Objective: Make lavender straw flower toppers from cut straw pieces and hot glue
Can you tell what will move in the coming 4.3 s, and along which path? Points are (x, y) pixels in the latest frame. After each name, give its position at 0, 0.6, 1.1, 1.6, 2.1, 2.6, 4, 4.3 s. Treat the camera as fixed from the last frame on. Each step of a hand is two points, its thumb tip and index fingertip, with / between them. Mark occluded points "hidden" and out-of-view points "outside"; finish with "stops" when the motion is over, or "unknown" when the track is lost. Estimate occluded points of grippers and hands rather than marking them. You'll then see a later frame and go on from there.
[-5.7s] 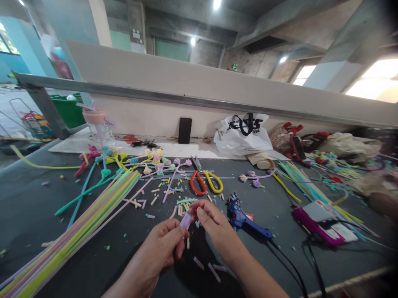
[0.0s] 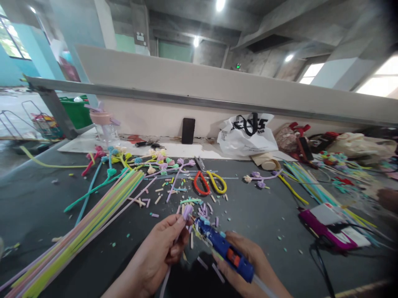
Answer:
lavender straw flower with long stem: (187, 213) (187, 213) (187, 214) (188, 214) (184, 212) (184, 212) (190, 221) (190, 222)
blue hot glue gun: (224, 248) (222, 253) (231, 248) (226, 245) (244, 225) (247, 218) (253, 222) (253, 222)
right hand: (225, 257)/(223, 262) (221, 262)/(224, 268) (218, 258)/(218, 259) (220, 256)/(220, 258) (251, 237)/(245, 225) (254, 220)/(247, 217) (195, 216)/(197, 219) (196, 216)/(197, 218)

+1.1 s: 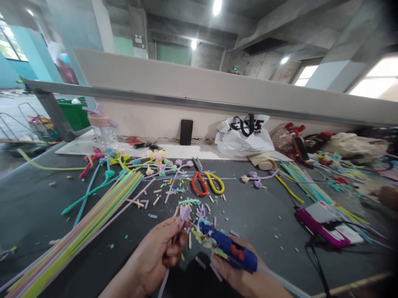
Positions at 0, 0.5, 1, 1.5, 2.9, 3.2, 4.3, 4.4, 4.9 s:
lavender straw flower with long stem: (185, 214) (185, 214) (182, 212) (182, 213) (188, 221) (187, 222) (187, 223) (187, 222) (190, 225)
blue hot glue gun: (228, 247) (223, 244) (242, 224) (244, 217) (251, 222) stops
left hand: (185, 219)/(184, 230) (185, 219)/(187, 230) (180, 217)/(185, 225) (179, 217)/(185, 226) (190, 220)/(185, 230) (190, 220)/(186, 230) (191, 221)/(187, 232) (192, 222)/(188, 232) (186, 219)/(187, 244)
right hand: (215, 257)/(215, 258) (217, 255)/(217, 257) (248, 236)/(242, 224) (251, 219)/(244, 216) (193, 216)/(194, 218) (194, 216)/(194, 218) (197, 220)/(194, 216) (196, 224)/(192, 218) (198, 218)/(194, 217)

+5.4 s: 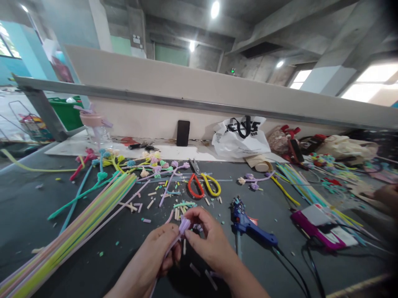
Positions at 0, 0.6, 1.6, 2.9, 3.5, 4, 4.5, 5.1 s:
lavender straw flower with long stem: (184, 225) (187, 228) (176, 195) (183, 201) (177, 196) (178, 198) (180, 199) (180, 202)
left hand: (182, 225)/(180, 246) (187, 228)/(183, 244) (181, 206)/(176, 207) (186, 203)/(184, 212) (178, 200)/(175, 209) (179, 202)/(174, 210) (181, 204)/(176, 214) (182, 208)/(176, 215)
right hand: (191, 233)/(184, 220) (189, 226)/(184, 221) (205, 197)/(203, 198) (198, 196)/(199, 202) (202, 204)/(198, 205) (217, 224)/(211, 222) (205, 211)/(207, 215) (260, 239)/(247, 214)

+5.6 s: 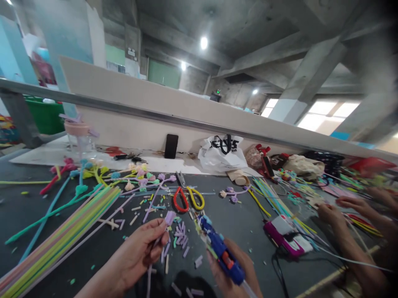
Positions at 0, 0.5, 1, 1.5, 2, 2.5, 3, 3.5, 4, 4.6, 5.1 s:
lavender straw flower with long stem: (169, 219) (172, 220) (172, 219) (172, 219) (172, 220) (171, 220) (167, 216) (168, 217) (169, 217) (173, 223) (175, 227)
blue hot glue gun: (219, 248) (206, 258) (199, 258) (198, 259) (200, 258) (218, 233) (228, 219) (230, 222) stops
short lavender straw piece: hidden hidden hidden hidden hidden hidden hidden hidden hidden (185, 220) (182, 227)
left hand: (169, 222)/(164, 230) (170, 224)/(165, 235) (170, 223)/(166, 235) (170, 223)/(165, 235) (171, 224)/(165, 238) (170, 224)/(163, 238) (167, 224)/(160, 234) (169, 225)/(161, 235) (170, 225)/(161, 236) (173, 228)/(164, 242) (173, 228)/(165, 240)
right hand: (214, 252)/(215, 249) (199, 265)/(200, 255) (194, 269)/(192, 264) (194, 269)/(193, 266) (194, 266)/(194, 265) unknown

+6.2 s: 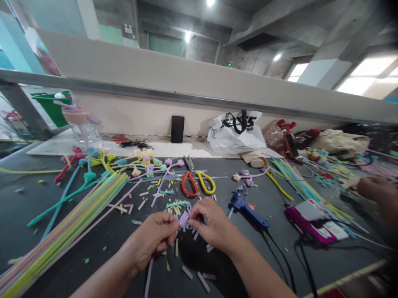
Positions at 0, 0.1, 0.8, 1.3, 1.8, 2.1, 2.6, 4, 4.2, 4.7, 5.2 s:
lavender straw flower with long stem: (183, 219) (183, 220) (182, 222) (183, 219) (183, 219) (184, 221) (180, 207) (177, 209) (176, 211) (177, 212) (180, 213)
left hand: (183, 220)/(174, 233) (184, 221)/(175, 232) (183, 222)/(174, 233) (183, 221)/(173, 231) (183, 219)/(173, 230) (183, 220)/(173, 232) (181, 212)/(178, 220) (182, 211)/(184, 210) (182, 211)/(183, 212) (183, 214)/(185, 217) (181, 218)/(184, 202)
right hand: (189, 220)/(193, 222) (189, 221)/(193, 223) (189, 221)/(191, 222) (188, 216)/(190, 219) (188, 221)/(181, 210) (186, 224)/(181, 220) (190, 211)/(184, 207) (180, 227)/(181, 230) (176, 229)/(182, 230) (185, 214)/(174, 219) (184, 214)/(180, 226)

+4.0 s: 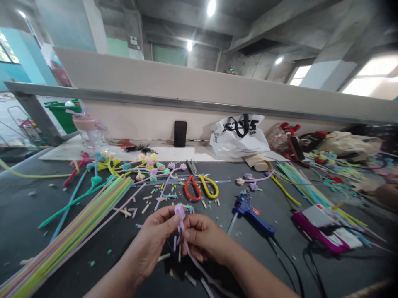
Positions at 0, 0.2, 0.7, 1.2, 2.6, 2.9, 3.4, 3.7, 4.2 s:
lavender straw flower with long stem: (180, 213) (178, 215) (180, 216) (182, 216) (182, 208) (183, 210) (160, 193) (181, 215) (185, 227)
left hand: (184, 215)/(187, 214) (185, 215)/(185, 216) (185, 218)/(187, 221) (184, 222)/(187, 206) (185, 216)/(189, 211) (189, 221)/(194, 218) (165, 202)/(164, 210) (185, 220)/(175, 235) (184, 223)/(179, 239)
right hand: (183, 231)/(184, 234) (179, 233)/(184, 234) (187, 218)/(177, 223) (186, 218)/(182, 231) (184, 235)/(184, 236) (186, 234)/(181, 240) (178, 239)/(179, 240) (180, 222)/(180, 203) (183, 225)/(186, 220)

